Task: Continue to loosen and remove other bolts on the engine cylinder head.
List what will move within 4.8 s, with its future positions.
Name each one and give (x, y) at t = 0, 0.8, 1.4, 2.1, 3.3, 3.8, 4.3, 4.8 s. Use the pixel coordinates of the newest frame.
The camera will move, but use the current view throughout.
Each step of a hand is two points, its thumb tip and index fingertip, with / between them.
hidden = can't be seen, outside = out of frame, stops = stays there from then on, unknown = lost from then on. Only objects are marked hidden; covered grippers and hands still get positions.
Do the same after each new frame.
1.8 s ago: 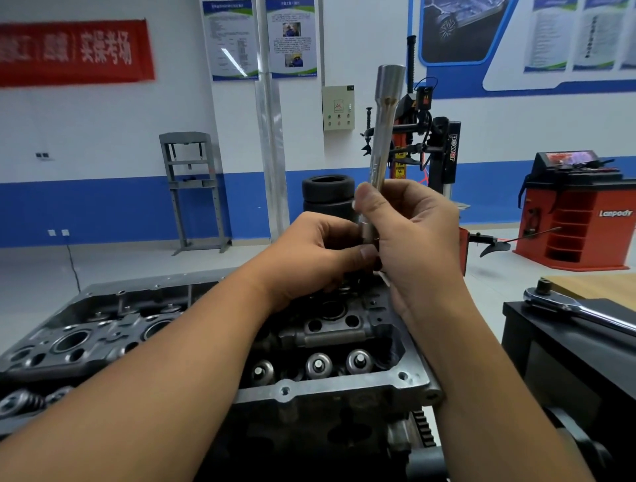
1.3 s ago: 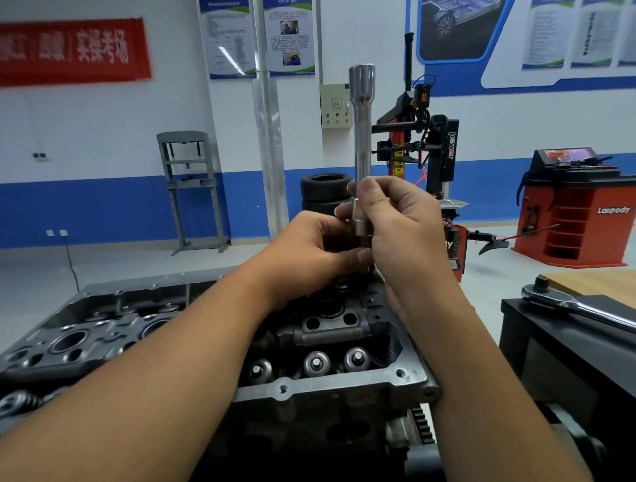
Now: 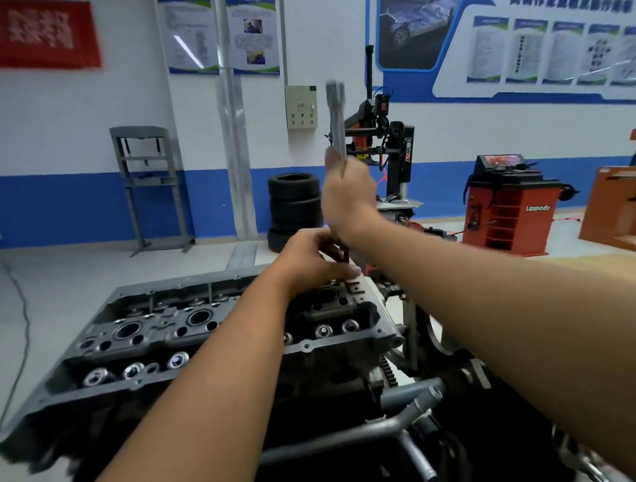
steel socket extension bar with bit: (340, 159) (471, 86) outside outside (322, 254) (219, 218) (209, 220) (214, 215)
long dark cylinder head bolt: (345, 258) (416, 208) outside outside hidden hidden hidden hidden
red-handled ratchet wrench: (512, 295) (512, 295) (512, 295) (512, 295) (493, 289) (420, 248) (338, 251) (317, 224)
left hand: (356, 272)/(351, 254) (428, 215)/(426, 219) outside outside (336, 203)/(337, 250) (227, 180)/(239, 211) (222, 190)/(222, 226) (231, 192)/(222, 226)
right hand: (329, 144)/(324, 180) (483, 55)/(444, 95) outside outside (501, 301)/(508, 299) (411, 173)/(405, 197) (287, 167)/(296, 193) (253, 138)/(266, 170)

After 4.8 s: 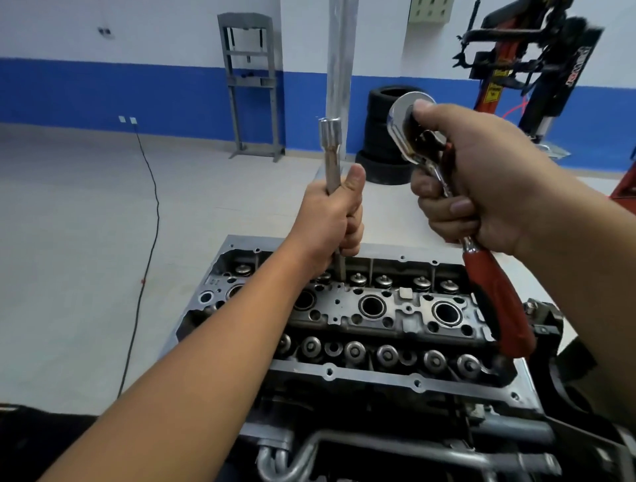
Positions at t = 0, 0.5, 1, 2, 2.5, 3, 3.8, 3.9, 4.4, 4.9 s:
steel socket extension bar with bit: (334, 194) (338, 199) (350, 215) (364, 205) (380, 218) (356, 221) (348, 229) (348, 234) (350, 227) (351, 219)
red-handled ratchet wrench: (462, 231) (459, 204) (500, 200) (590, 179) (558, 215) (364, 130) (456, 176) (470, 183) (553, 225) (504, 165)
left hand: (358, 165)/(343, 211) (367, 173)/(347, 223) (359, 170)/(361, 233) (381, 181)/(368, 238) (373, 229)/(374, 247) (352, 269)/(349, 271) (359, 276)/(340, 278) (360, 278)/(340, 279) (376, 168)/(392, 165) (406, 164)/(390, 178)
right hand: (413, 104)/(417, 154) (392, 55)/(391, 117) (354, 84)/(401, 139) (397, 88)/(474, 133) (405, 111)/(417, 159) (347, 147)/(380, 148) (347, 144)/(352, 142) (345, 149)/(352, 145) (293, 135)/(345, 132) (505, 158)/(541, 174)

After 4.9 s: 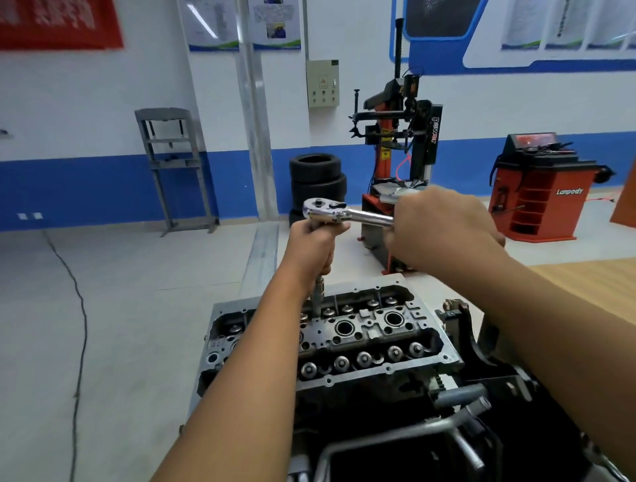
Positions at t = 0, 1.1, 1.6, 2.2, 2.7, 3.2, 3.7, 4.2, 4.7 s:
steel socket extension bar with bit: (318, 268) (310, 280) (319, 274) (309, 272) (308, 271) (307, 267) (309, 262) (300, 268) (309, 265)
red-handled ratchet wrench: (396, 222) (376, 201) (382, 204) (395, 201) (361, 210) (415, 250) (368, 346) stops
left hand: (344, 228)/(337, 239) (326, 236)/(328, 246) (332, 236)/(337, 244) (298, 261)/(312, 257) (303, 261)/(312, 256) (313, 268)/(309, 253) (312, 259)/(320, 253) (310, 267)/(312, 254) (311, 268)/(314, 253)
right hand: (395, 218)/(413, 225) (348, 213)/(326, 205) (362, 210)/(302, 184) (344, 203)/(290, 186) (334, 208)/(290, 195) (365, 258)/(326, 244) (340, 283)/(334, 272) (283, 229)/(289, 228) (295, 221)/(296, 236)

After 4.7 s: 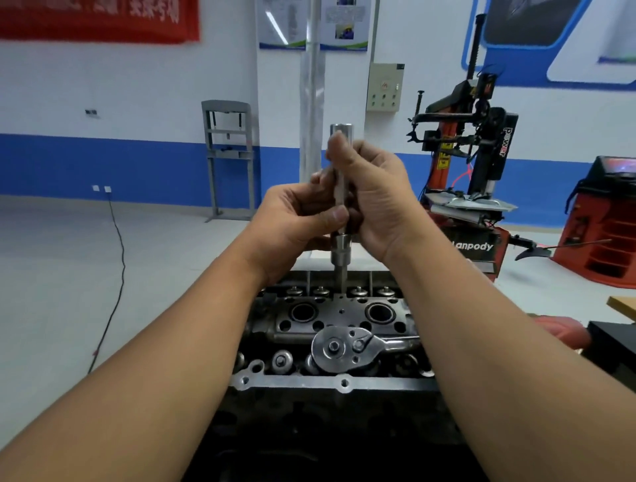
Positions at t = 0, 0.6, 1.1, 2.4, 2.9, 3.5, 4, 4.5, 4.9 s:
left hand: (343, 215)/(352, 200) (341, 220)/(355, 213) (344, 235)/(348, 224) (341, 251)/(363, 236) (348, 262)/(355, 255) (353, 262)/(362, 251) (344, 253)/(356, 243) (347, 258)/(364, 253) (351, 256)/(340, 242)
right hand: (331, 136)/(329, 163) (341, 132)/(324, 157) (345, 132)/(325, 159) (350, 123)/(333, 146) (358, 120)/(325, 145) (365, 120)/(331, 158) (351, 124)/(321, 156) (352, 123)/(329, 153) (347, 130)/(345, 148)

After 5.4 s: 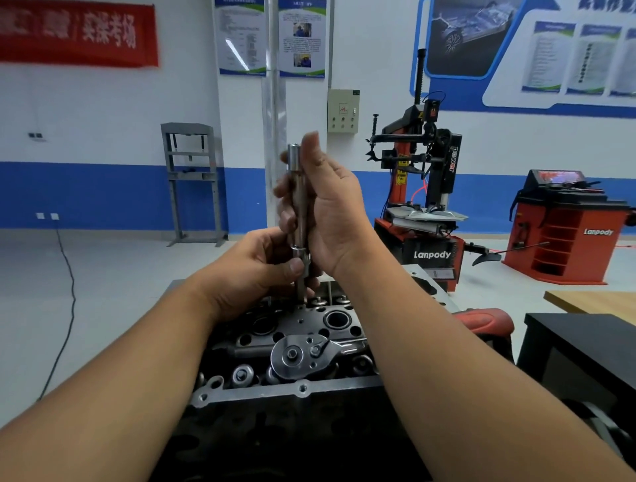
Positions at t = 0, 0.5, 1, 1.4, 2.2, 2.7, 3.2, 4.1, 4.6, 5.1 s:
steel socket extension bar with bit: (299, 224) (290, 224) (301, 225) (300, 284) (289, 227) (291, 225) (299, 222) (302, 223) (304, 222) (299, 223)
left hand: (306, 268)/(315, 253) (300, 272)/(317, 264) (307, 275)/(325, 264) (307, 284)/(317, 263) (300, 268)/(312, 253) (297, 257)/(305, 250) (303, 258)/(315, 249) (307, 269)/(306, 248) (303, 270)/(310, 260) (299, 253)/(308, 249)
right hand: (301, 142)/(282, 168) (290, 143)/(263, 178) (302, 110)/(297, 182) (247, 113)/(274, 156) (236, 127)/(258, 165) (279, 135)/(260, 166) (299, 138)/(286, 164) (289, 153)/(287, 172) (286, 159)/(276, 173) (298, 151)/(271, 175)

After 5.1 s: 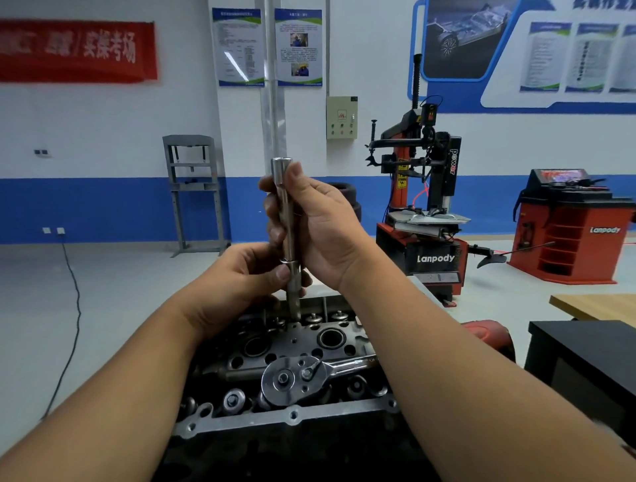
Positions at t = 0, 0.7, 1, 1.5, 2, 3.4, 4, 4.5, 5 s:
left hand: (290, 270)/(301, 265) (294, 273)/(300, 261) (297, 267)/(302, 263) (296, 277)/(301, 266) (300, 295)/(299, 278) (286, 242)/(306, 247) (286, 246)/(303, 249) (294, 269)/(308, 254) (302, 298)/(310, 283)
right hand: (285, 168)/(259, 193) (284, 165)/(274, 188) (294, 159)/(263, 189) (291, 161)/(261, 190) (285, 166)/(263, 191) (265, 202)/(268, 201) (278, 174)/(260, 197) (289, 159)/(272, 199) (271, 176)/(279, 200)

